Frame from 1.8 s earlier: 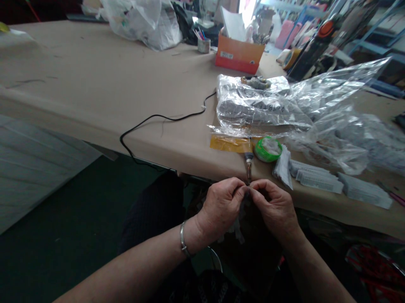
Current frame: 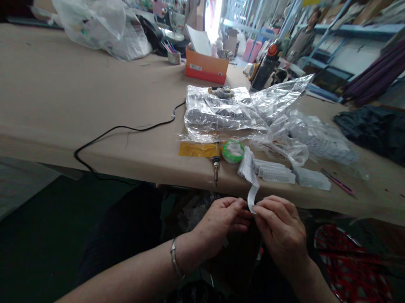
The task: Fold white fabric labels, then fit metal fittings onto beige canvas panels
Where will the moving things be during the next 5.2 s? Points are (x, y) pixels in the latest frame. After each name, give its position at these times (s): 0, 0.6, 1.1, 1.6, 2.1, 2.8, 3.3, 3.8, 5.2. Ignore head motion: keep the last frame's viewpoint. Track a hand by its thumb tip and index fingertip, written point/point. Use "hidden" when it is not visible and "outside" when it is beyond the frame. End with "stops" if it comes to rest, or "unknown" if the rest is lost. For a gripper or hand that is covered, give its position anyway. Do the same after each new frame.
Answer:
white fabric label bundle: (252, 196) (239, 221) (247, 221) (244, 226) (244, 226) (236, 223) (233, 233) (236, 246) (223, 233)
left hand: (247, 201)/(251, 210) (248, 208)/(251, 211) (259, 211)/(259, 214) (254, 209)/(257, 216) (250, 210)/(253, 217) (246, 207)/(243, 215) (244, 215)/(248, 223) (254, 232)/(252, 253) (237, 216)/(236, 231)
right hand: (256, 212)/(252, 211) (272, 193)/(270, 182) (253, 233)/(243, 231) (272, 221)/(270, 204) (313, 199)/(308, 195) (242, 238)/(234, 236) (255, 217)/(251, 205) (239, 230)/(225, 221) (234, 215)/(233, 215)

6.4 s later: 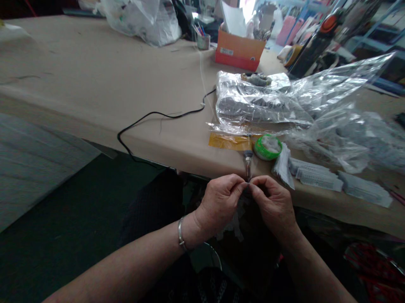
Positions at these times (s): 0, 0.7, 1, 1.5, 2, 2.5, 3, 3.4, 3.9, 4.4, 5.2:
white fabric label bundle: hidden hidden hidden (291, 179) (291, 198) (274, 222) (282, 224) (282, 226) (274, 226) (275, 230) (270, 227)
left hand: (245, 185)/(248, 192) (242, 190)/(245, 198) (232, 194)/(237, 190) (240, 204)/(243, 209) (288, 201)/(291, 212) (284, 210)/(285, 212) (296, 214)/(300, 218) (299, 216)/(296, 221) (282, 211)/(287, 219) (281, 213)/(287, 222) (282, 216)/(280, 223)
right hand: (251, 185)/(250, 188) (254, 196)/(252, 191) (274, 158)/(274, 144) (294, 190)/(296, 181) (300, 223)/(295, 219) (305, 196)/(308, 181) (297, 233)/(289, 230) (287, 243)/(275, 240) (338, 205)/(351, 192) (346, 221)/(347, 217) (276, 246)/(268, 245)

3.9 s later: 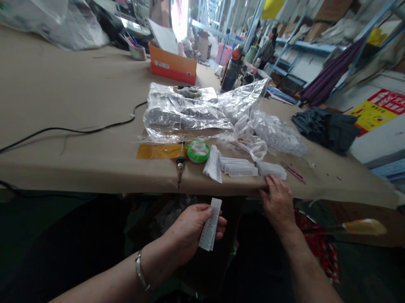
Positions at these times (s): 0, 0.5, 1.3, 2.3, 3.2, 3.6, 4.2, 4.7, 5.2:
white fabric label bundle: (210, 225) (211, 228) (203, 228) (206, 258) (200, 248) (197, 252) (194, 249) (191, 251) (186, 243)
left hand: (216, 207)/(221, 214) (216, 210)/(220, 216) (211, 213)/(210, 220) (218, 238)/(223, 250) (214, 231)/(214, 246) (211, 233)/(213, 245) (207, 232)/(210, 239) (209, 235)/(207, 244) (200, 225)/(198, 241)
right hand: (260, 189)/(266, 177) (259, 200)/(258, 198) (210, 243)/(201, 246) (220, 251)/(211, 236) (210, 228)/(204, 216) (210, 236)/(201, 215) (208, 225)/(201, 208) (200, 235)/(199, 209) (195, 225)/(197, 224)

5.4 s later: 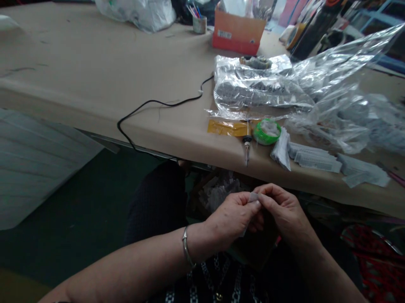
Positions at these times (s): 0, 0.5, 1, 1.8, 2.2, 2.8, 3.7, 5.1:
white fabric label bundle: (251, 205) (241, 201) (245, 209) (248, 192) (245, 176) (246, 169) hidden hidden
left hand: (264, 201)/(263, 214) (245, 188)/(252, 189) (251, 194)/(257, 197) (260, 194)/(256, 212) (245, 176)/(248, 181) (242, 169)/(245, 176) (233, 179)/(237, 172) (286, 181)/(285, 195)
right hand: (257, 194)/(256, 199) (237, 237)/(264, 194) (239, 233)/(261, 199) (252, 189)/(251, 194) (246, 176)/(247, 179) (249, 170)/(247, 172) (279, 175)/(281, 167) (348, 109)/(345, 113)

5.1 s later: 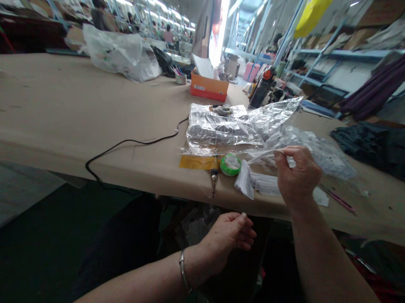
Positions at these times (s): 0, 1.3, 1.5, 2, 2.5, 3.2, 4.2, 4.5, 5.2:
white fabric label bundle: (266, 154) (243, 240) (239, 238) (244, 243) (243, 242) (239, 246) (225, 249) (229, 266) (224, 263)
left hand: (249, 212)/(251, 226) (253, 225)/(255, 226) (249, 227)/(249, 231) (253, 233)/(256, 234) (249, 226)/(253, 234) (244, 230)/(248, 237) (232, 230)/(239, 237) (240, 245)/(246, 259) (238, 247)/(237, 262)
right hand: (277, 153)/(277, 155) (267, 210)/(273, 192) (270, 206)/(268, 195) (252, 248)/(244, 248) (248, 256)/(240, 253) (295, 226)/(291, 219) (245, 246)/(242, 229) (235, 240)/(238, 242) (232, 249)/(230, 226)

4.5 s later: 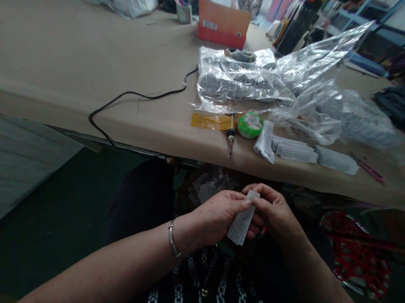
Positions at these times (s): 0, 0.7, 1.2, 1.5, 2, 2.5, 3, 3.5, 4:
white fabric label bundle: (243, 218) (238, 216) (236, 215) (236, 214) (235, 188) (228, 170) (228, 165) (229, 162) hidden
left hand: (257, 202)/(262, 214) (255, 204)/(252, 216) (254, 201)/(252, 213) (252, 198)/(251, 209) (241, 192)/(242, 203) (225, 166)/(228, 172) (225, 163)/(228, 168) (225, 160)/(228, 167) (219, 175)/(222, 173)
right hand: (250, 198)/(252, 200) (247, 205)/(245, 186) (247, 207)/(244, 191) (251, 199)/(248, 191) (239, 186)/(241, 192) (230, 168)/(230, 171) (232, 163)/(232, 167) (231, 162)/(231, 166) (274, 162)/(276, 147)

